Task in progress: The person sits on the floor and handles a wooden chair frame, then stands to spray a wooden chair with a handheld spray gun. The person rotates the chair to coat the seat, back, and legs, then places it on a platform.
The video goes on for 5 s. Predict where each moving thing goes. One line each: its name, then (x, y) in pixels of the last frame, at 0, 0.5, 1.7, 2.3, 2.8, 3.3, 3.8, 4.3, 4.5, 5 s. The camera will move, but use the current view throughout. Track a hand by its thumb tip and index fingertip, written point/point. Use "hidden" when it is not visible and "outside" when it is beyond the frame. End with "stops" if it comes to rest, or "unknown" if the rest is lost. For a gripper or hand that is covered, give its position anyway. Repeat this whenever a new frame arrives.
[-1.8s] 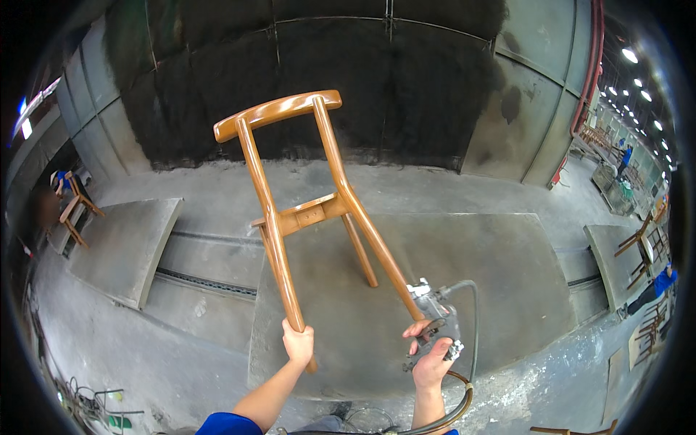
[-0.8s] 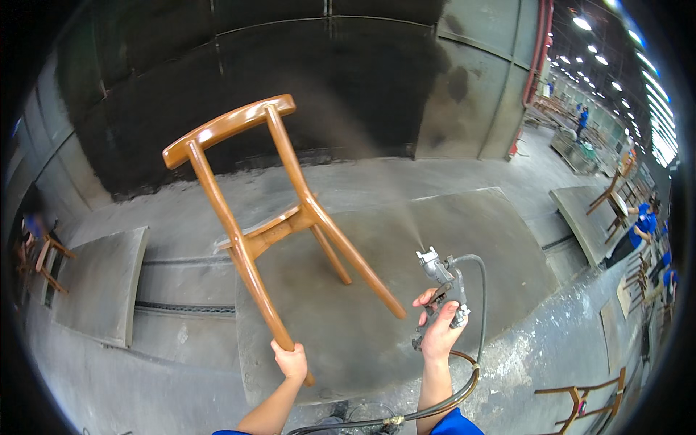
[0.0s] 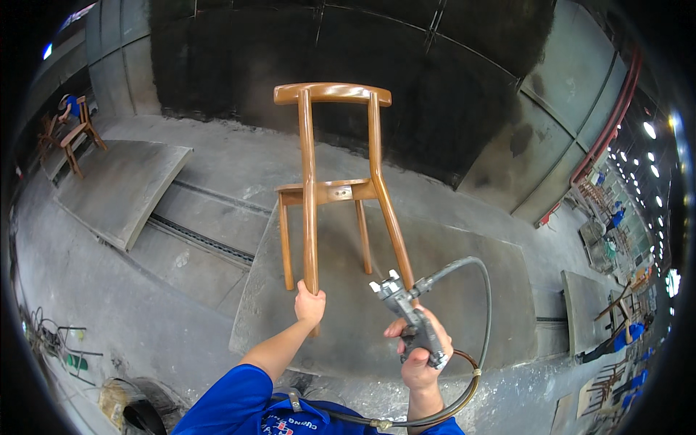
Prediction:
wooden chair: (333, 192) (335, 197) (365, 230) (395, 273) (413, 293) (431, 277) stops
metal spray gun with hose: (411, 315) (435, 329) outside outside outside outside outside hidden hidden hidden
left hand: (317, 293)/(304, 284) (321, 297)/(309, 288) (340, 347)/(333, 344) (356, 336)/(341, 327) (385, 340)/(366, 327) (363, 430)/(355, 432) outside outside outside outside
right hand: (416, 362)/(413, 306) (434, 373)/(438, 314) outside/(481, 434) outside outside outside outside unknown

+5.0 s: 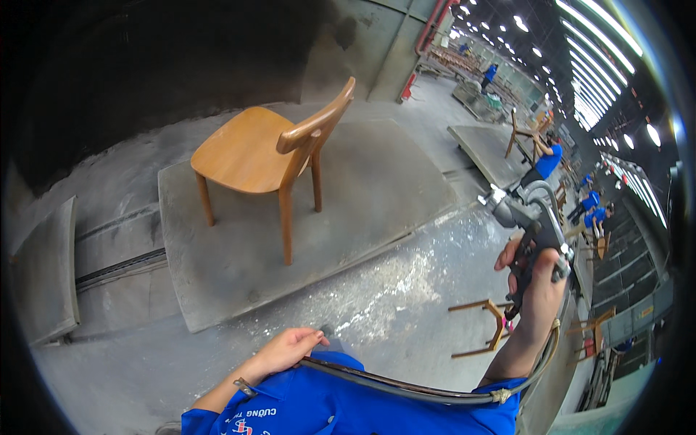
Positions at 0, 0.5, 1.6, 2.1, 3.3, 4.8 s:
metal spray gun with hose: (533, 226) (491, 111) (304, 56) (388, 86) (341, 63) (368, 58)
left hand: (322, 333)/(329, 346) (366, 279)/(372, 288) (261, 165)/(260, 160) (241, 132)/(229, 129) (244, 338)/(248, 341) (232, 299)/(237, 306)
right hand: (553, 252)/(522, 245) (506, 103)/(483, 117) (306, 43)/(310, 71) (391, 68)/(393, 100) (340, 45)/(342, 72) (364, 53)/(379, 77)

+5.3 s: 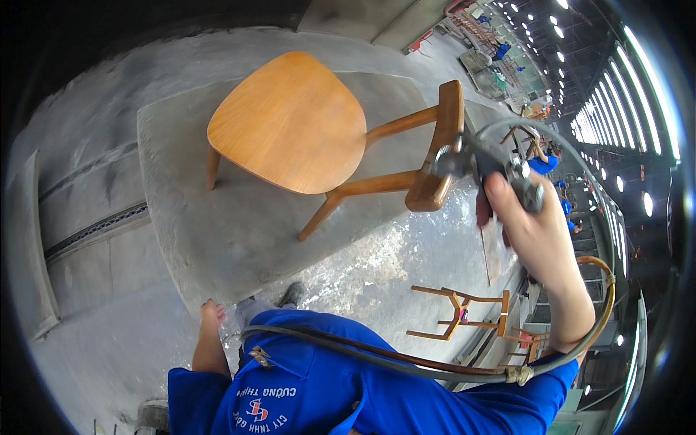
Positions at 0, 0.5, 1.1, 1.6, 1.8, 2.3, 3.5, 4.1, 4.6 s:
wooden chair: (307, 135) (307, 135) (307, 135) (307, 135) (307, 135) (324, 150) (351, 115) (345, 109) (332, 104)
metal spray gun with hose: (492, 163) (514, 100) (512, 136) (540, 197) (586, 256) (553, 354) (499, 304) (459, 328) (461, 338)
left hand: (210, 297)/(213, 301) (204, 297)/(208, 300) (200, 290)/(203, 294) (194, 236)/(195, 237) (217, 171)/(210, 160) (229, 190)/(224, 179) (256, 180)/(246, 175) (258, 197)/(250, 191) (265, 225)/(259, 221)
right hand: (492, 177)/(491, 210) (519, 98)/(503, 128) (516, 137)/(494, 165) (573, 208)/(526, 201) (597, 298)/(568, 259) (565, 369)/(544, 352) (505, 327)/(491, 298) (461, 333)/(452, 323) (470, 350)/(452, 334)

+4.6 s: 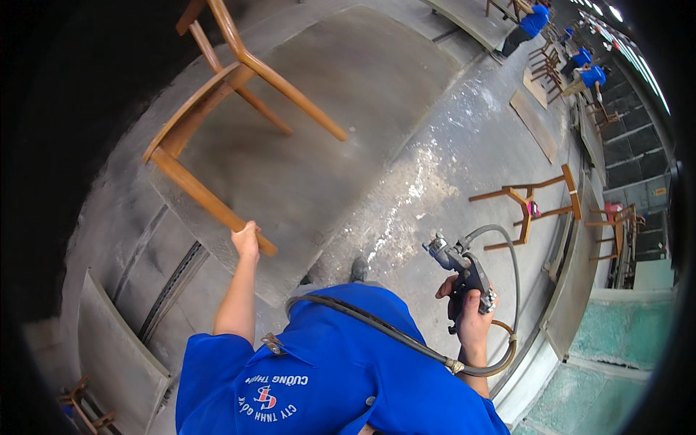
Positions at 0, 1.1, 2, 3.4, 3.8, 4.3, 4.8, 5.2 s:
wooden chair: (202, 107) (216, 87) (230, 102) (231, 100) (233, 95) (237, 98) (256, 45) (249, 45)
metal spray gun with hose: (463, 270) (493, 119) (485, 124) (422, 93) (433, 45) (459, 85) (434, 86) (397, 99)
left hand: (252, 222)/(247, 222) (264, 227)/(258, 227) (269, 242)/(265, 246) (284, 241)/(280, 245) (287, 240)/(281, 244) (289, 233)/(280, 241) (265, 188)/(263, 194) (260, 179)/(254, 185)
right hand: (474, 289)/(455, 264) (522, 141)/(481, 123) (492, 115)/(485, 133) (424, 82)/(418, 96) (447, 42)/(429, 50) (473, 79)/(450, 93) (458, 87)/(423, 95) (408, 99)/(390, 110)

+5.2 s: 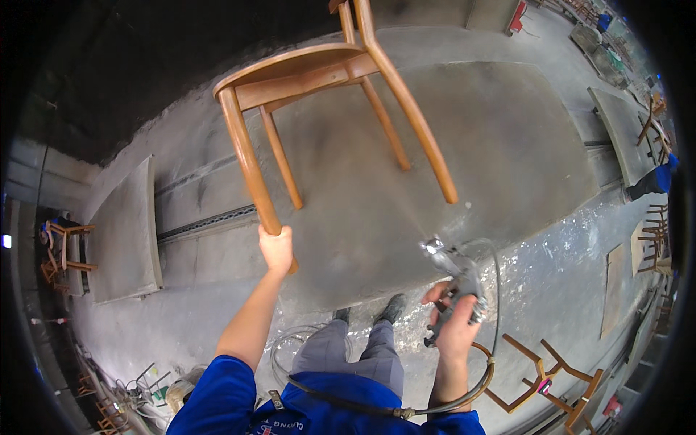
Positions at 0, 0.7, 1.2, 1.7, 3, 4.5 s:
wooden chair: (299, 78) (290, 109) (293, 99) (304, 120) (438, 392) (427, 392)
metal spray gun with hose: (457, 274) (378, 290) (375, 279) (415, 279) outside outside
left hand: (284, 227)/(276, 228) (295, 235)/(284, 235) (303, 240)/(290, 237) (317, 252)/(299, 245) (353, 292)/(334, 272) (294, 303)/(302, 302)
right hand: (465, 295)/(442, 276) (376, 288)/(368, 302) (379, 279)/(368, 290) (409, 286)/(405, 282) outside/(427, 434) outside

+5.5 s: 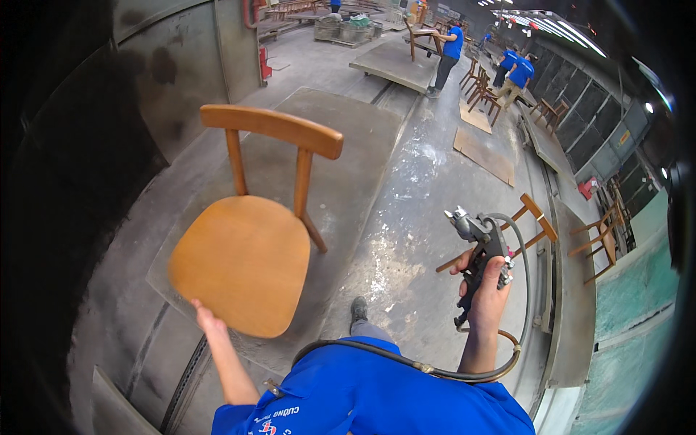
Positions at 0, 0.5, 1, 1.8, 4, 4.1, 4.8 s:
wooden chair: (245, 252) (233, 257) (276, 219) (268, 219) (370, 112) (381, 107) (344, 95)
metal spray gun with hose: (483, 245) (435, 193) (429, 211) (410, 203) (477, 215) (478, 208) (463, 151)
left hand: (192, 298)/(203, 291) (196, 340)/(201, 323) (276, 281)/(287, 278) (263, 289)/(267, 284) (231, 192)/(209, 178) (230, 195)/(202, 182) (250, 227)/(244, 229)
right hand: (501, 256)/(470, 250) (449, 195)/(426, 206) (444, 207)/(423, 225) (448, 208)/(408, 219) (491, 214)/(470, 225) (494, 207)/(472, 218) (477, 140)/(462, 160)

